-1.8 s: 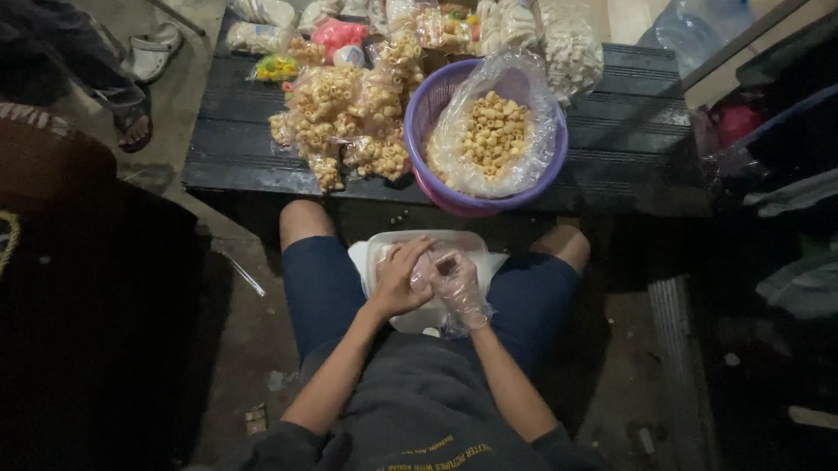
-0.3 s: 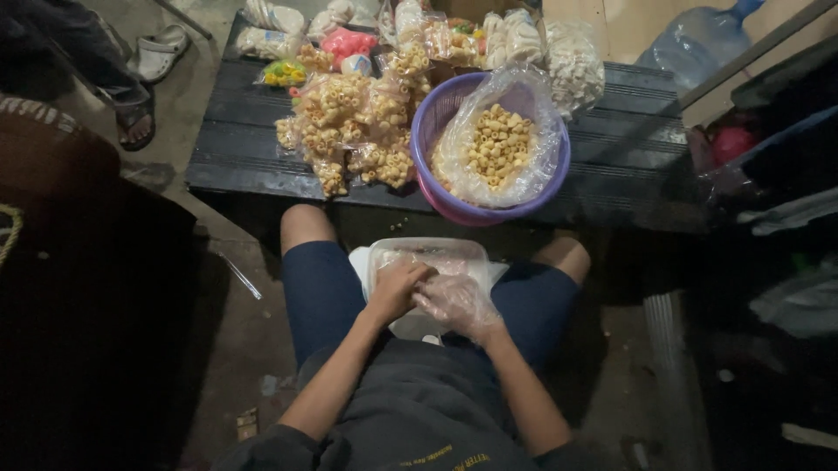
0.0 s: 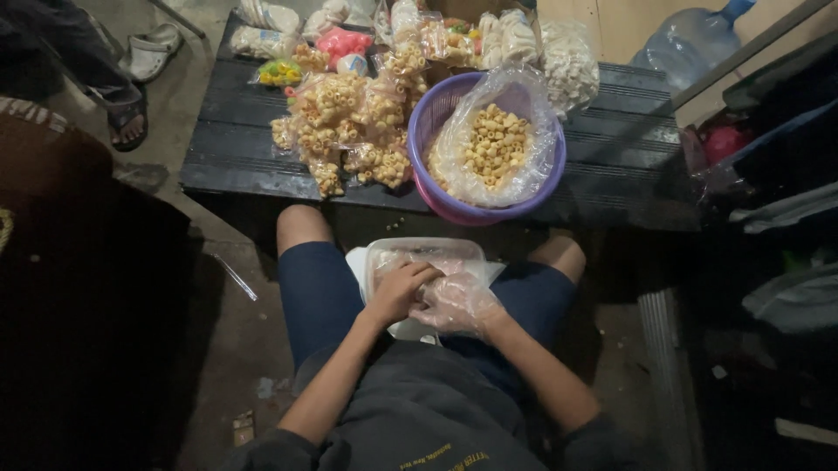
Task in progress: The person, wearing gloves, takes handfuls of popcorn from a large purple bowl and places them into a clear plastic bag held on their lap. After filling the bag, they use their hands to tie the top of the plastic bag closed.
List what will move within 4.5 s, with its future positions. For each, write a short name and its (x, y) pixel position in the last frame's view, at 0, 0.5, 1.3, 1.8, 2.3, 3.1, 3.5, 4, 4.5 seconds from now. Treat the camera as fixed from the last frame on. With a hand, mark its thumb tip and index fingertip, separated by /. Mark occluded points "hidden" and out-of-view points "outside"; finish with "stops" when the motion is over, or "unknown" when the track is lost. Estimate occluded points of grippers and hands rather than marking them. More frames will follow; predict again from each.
small clear plastic snack bag: (424, 290) (427, 288) (417, 268) (408, 269) (411, 272) (416, 274) (420, 275) (420, 273) (420, 286)
left hand: (425, 309)/(437, 276) (433, 306)/(433, 282) (397, 249)/(416, 243) (427, 278)/(416, 245) (425, 279)/(415, 247) (425, 288)/(421, 252) (428, 285)/(423, 253) (430, 282)/(422, 252) (430, 297)/(434, 261)
right hand: (409, 311)/(440, 306) (433, 302)/(442, 297) (499, 139)/(510, 130) (479, 136)/(488, 125) (492, 185)/(496, 162) (427, 278)/(426, 254) (443, 283)/(434, 257) (442, 276)/(440, 268) (416, 291)/(420, 289)

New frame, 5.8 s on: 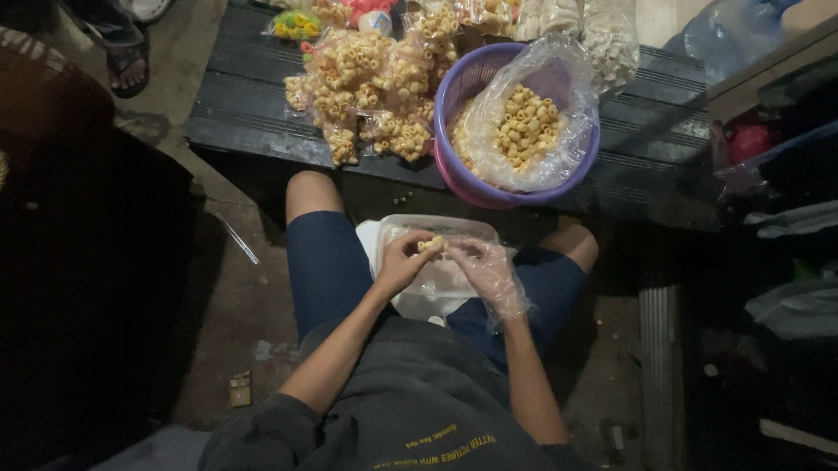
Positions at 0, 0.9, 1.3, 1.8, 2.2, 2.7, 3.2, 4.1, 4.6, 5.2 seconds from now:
small clear plastic snack bag: (433, 247) (438, 254) (445, 266) (436, 166) (436, 187) (443, 181) (456, 185) (440, 194) (445, 191) (455, 183)
left hand: (445, 252)/(438, 238) (443, 251)/(432, 255) (462, 253)/(472, 257) (398, 116)/(461, 111) (444, 167)/(445, 145) (477, 199)/(468, 154) (486, 200)/(474, 155) (417, 146)/(467, 150) (456, 169)/(463, 145) (489, 194)/(471, 147)
right hand: (444, 252)/(452, 245) (451, 256)/(454, 249) (452, 266)/(448, 255) (498, 139)/(512, 127) (502, 116)/(511, 113) (513, 125)/(515, 105) (492, 180)/(477, 152) (500, 146)/(502, 144) (500, 154)/(501, 149) (482, 158)/(480, 142)

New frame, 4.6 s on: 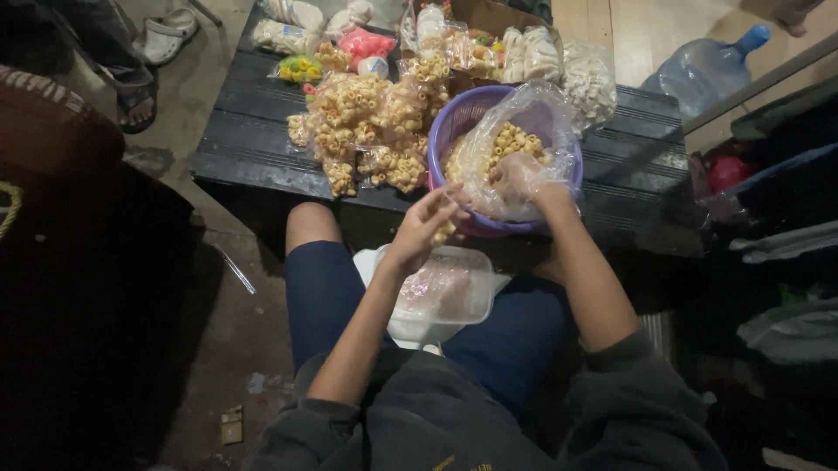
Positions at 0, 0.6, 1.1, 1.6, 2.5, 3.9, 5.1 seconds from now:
small clear plastic snack bag: (444, 225) (453, 218) (448, 215) (440, 219) (451, 215) (463, 213) (469, 220)
left hand: (454, 205)/(459, 183) (485, 227)/(467, 184) (442, 192)/(461, 179) (413, 185)/(455, 188) (483, 225)/(464, 184) (476, 221)/(469, 203) (472, 219)/(468, 194)
right hand: (493, 191)/(494, 187) (478, 194)/(475, 180) (499, 164)/(499, 153) (489, 185)/(492, 170) (510, 164)/(510, 154) (477, 213)/(482, 199) (486, 212)/(480, 206)

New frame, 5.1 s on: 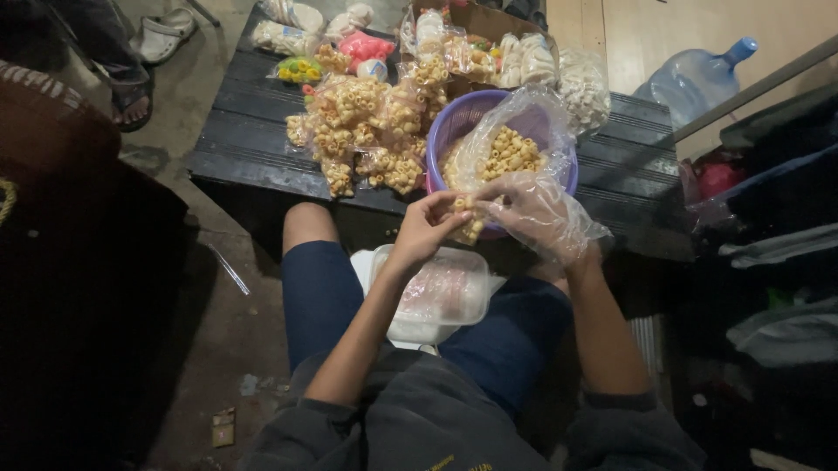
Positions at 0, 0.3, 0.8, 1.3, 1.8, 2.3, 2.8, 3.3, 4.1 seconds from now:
small clear plastic snack bag: (466, 218) (465, 223) (455, 234) (443, 223) (448, 220) (443, 215) (451, 216) (453, 213) (460, 214)
left hand: (469, 218)/(465, 193) (468, 209)/(471, 196) (442, 198)/(477, 208) (431, 188)/(460, 191) (463, 220)/(454, 181) (471, 225)/(457, 183) (478, 225)/(463, 184) (480, 226)/(462, 181) (477, 220)/(469, 197)
right hand: (483, 211)/(477, 204) (483, 210)/(479, 201) (462, 225)/(459, 209) (486, 184)/(497, 177) (476, 180)/(486, 178) (485, 183)/(485, 175) (482, 187)/(486, 177) (473, 209)/(464, 194) (473, 207)/(473, 194)

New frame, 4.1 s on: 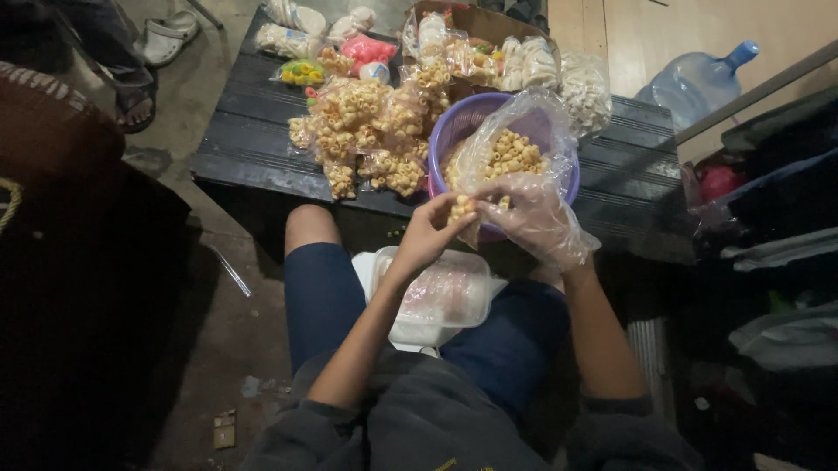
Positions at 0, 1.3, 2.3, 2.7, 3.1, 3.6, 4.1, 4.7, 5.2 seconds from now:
left hand: (480, 221)/(472, 198) (444, 196)/(464, 195) (446, 193)/(461, 190) (468, 212)/(458, 182) (476, 221)/(458, 181) (478, 217)/(454, 175) (470, 209)/(465, 183) (472, 218)/(472, 197) (464, 202)/(464, 185)
right hand: (476, 207)/(475, 194) (506, 165)/(504, 151) (498, 165)/(496, 160) (499, 168)/(494, 156) (478, 202)/(469, 192) (472, 204)/(468, 191) (478, 200)/(477, 193) (461, 204)/(466, 187) (480, 176)/(481, 166)

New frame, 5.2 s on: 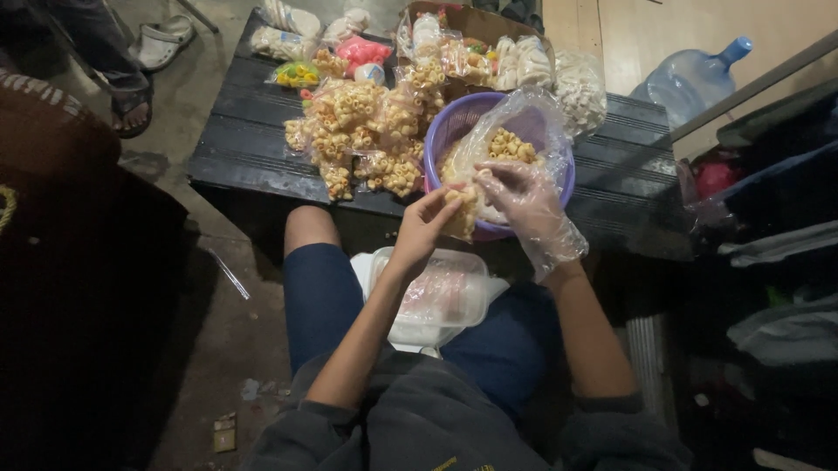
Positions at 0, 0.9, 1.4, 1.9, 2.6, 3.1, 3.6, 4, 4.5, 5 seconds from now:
small clear plastic snack bag: (458, 211) (455, 210) (455, 213) (454, 213) (456, 218) (470, 236) (414, 285) (413, 281) (407, 106) (435, 79)
left hand: (461, 203)/(462, 186) (470, 215)/(464, 194) (472, 217)/(469, 201) (471, 220)/(467, 200) (455, 200)/(457, 198) (463, 217)/(469, 219) (406, 271)/(406, 271) (403, 268)/(403, 268) (388, 103)/(378, 92) (417, 282)/(418, 267)
right hand: (477, 177)/(478, 167) (485, 208)/(486, 201) (474, 203)/(485, 198) (478, 213)/(483, 200) (462, 214)/(469, 204) (483, 226)/(493, 227) (432, 273)/(433, 273) stops

